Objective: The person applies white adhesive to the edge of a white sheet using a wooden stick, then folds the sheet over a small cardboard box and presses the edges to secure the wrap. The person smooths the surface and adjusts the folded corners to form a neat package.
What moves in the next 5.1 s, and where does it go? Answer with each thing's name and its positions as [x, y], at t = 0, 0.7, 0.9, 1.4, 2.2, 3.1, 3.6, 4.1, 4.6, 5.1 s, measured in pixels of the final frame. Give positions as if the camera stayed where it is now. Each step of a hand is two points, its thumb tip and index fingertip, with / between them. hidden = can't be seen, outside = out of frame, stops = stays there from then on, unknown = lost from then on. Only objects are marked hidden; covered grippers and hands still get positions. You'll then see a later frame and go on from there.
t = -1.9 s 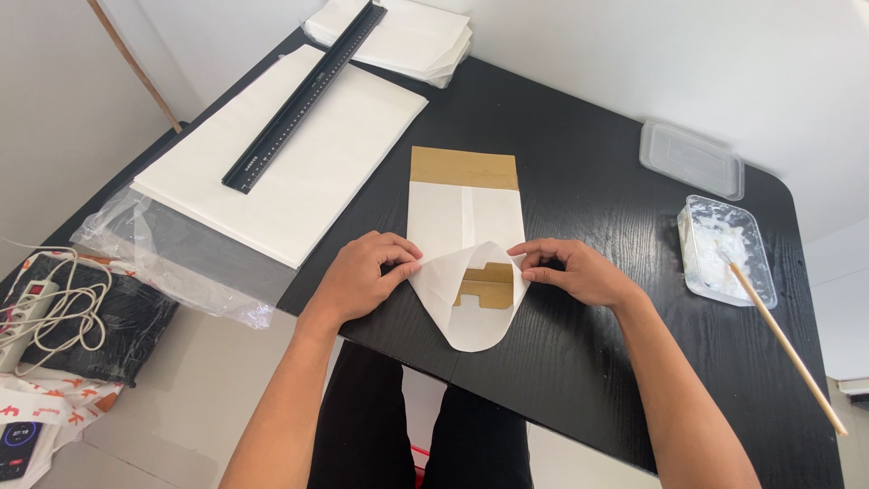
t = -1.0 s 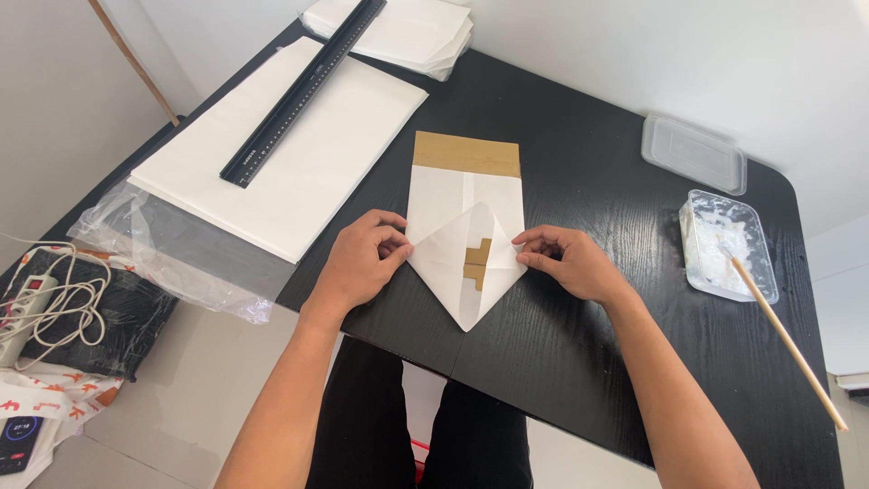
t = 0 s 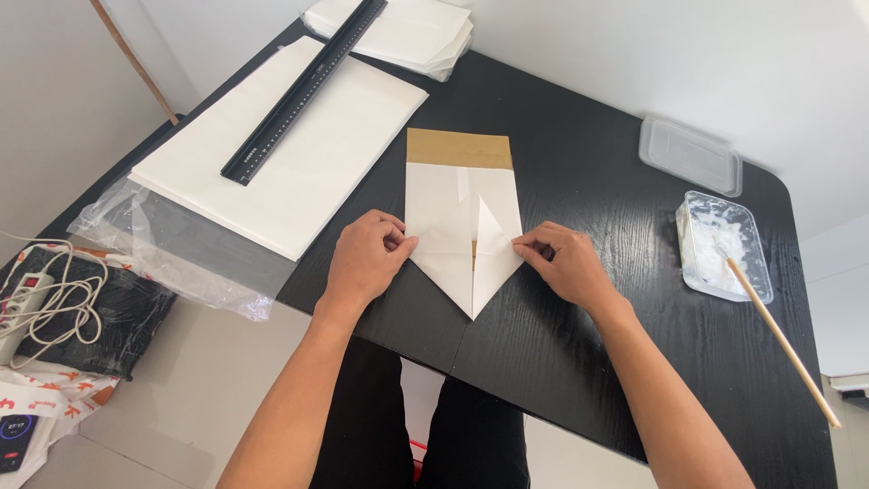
left hand: [414, 239]/[404, 249] [413, 238]/[404, 249] [412, 240]/[404, 248] [413, 239]/[404, 248] [412, 239]/[405, 249] [416, 243]/[406, 250] [411, 240]/[411, 237] stops
right hand: [518, 249]/[514, 244] [528, 290]/[517, 273] [529, 306]/[509, 286] [509, 325]/[481, 315] [493, 329]/[477, 325] [492, 318]/[474, 313] [424, 294]/[428, 260] [513, 249]/[508, 227] [530, 229]/[523, 206] [422, 281]/[422, 250]

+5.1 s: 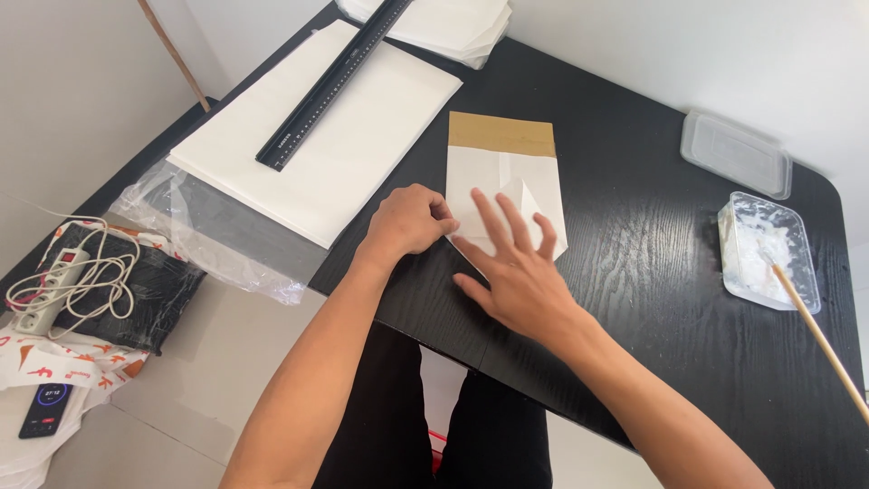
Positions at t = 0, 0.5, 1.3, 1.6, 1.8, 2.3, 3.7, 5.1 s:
right hand: [457, 275]/[457, 243] [449, 298]/[464, 259] [486, 347]/[501, 304] [514, 333]/[523, 294] [516, 331]/[521, 297] [521, 330]/[517, 308] [472, 320]/[485, 278] [517, 344]/[517, 314]

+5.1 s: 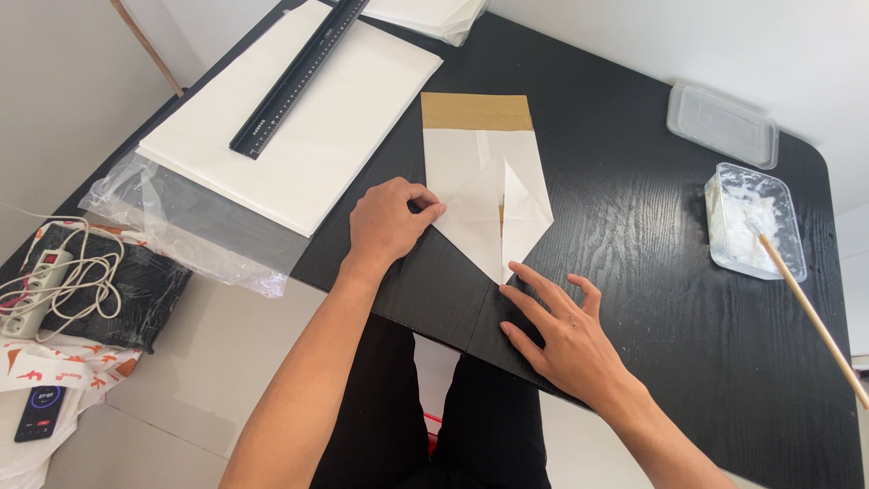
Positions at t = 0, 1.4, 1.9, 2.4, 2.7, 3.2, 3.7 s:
white paper wrap with brown cardboard insert: [486, 182] [487, 184] [482, 207] stops
left hand: [437, 206]/[435, 205] [440, 208]/[436, 209] [439, 237]/[432, 245] [522, 194]/[522, 188] [554, 223]/[548, 228] [531, 224]/[534, 217] [529, 229]/[528, 216]
right hand: [504, 326]/[503, 296] [553, 224]/[547, 196] [542, 239]/[536, 222] [542, 240]/[539, 230] [541, 244]/[549, 231] [543, 242]/[557, 231] [545, 238]/[563, 240]

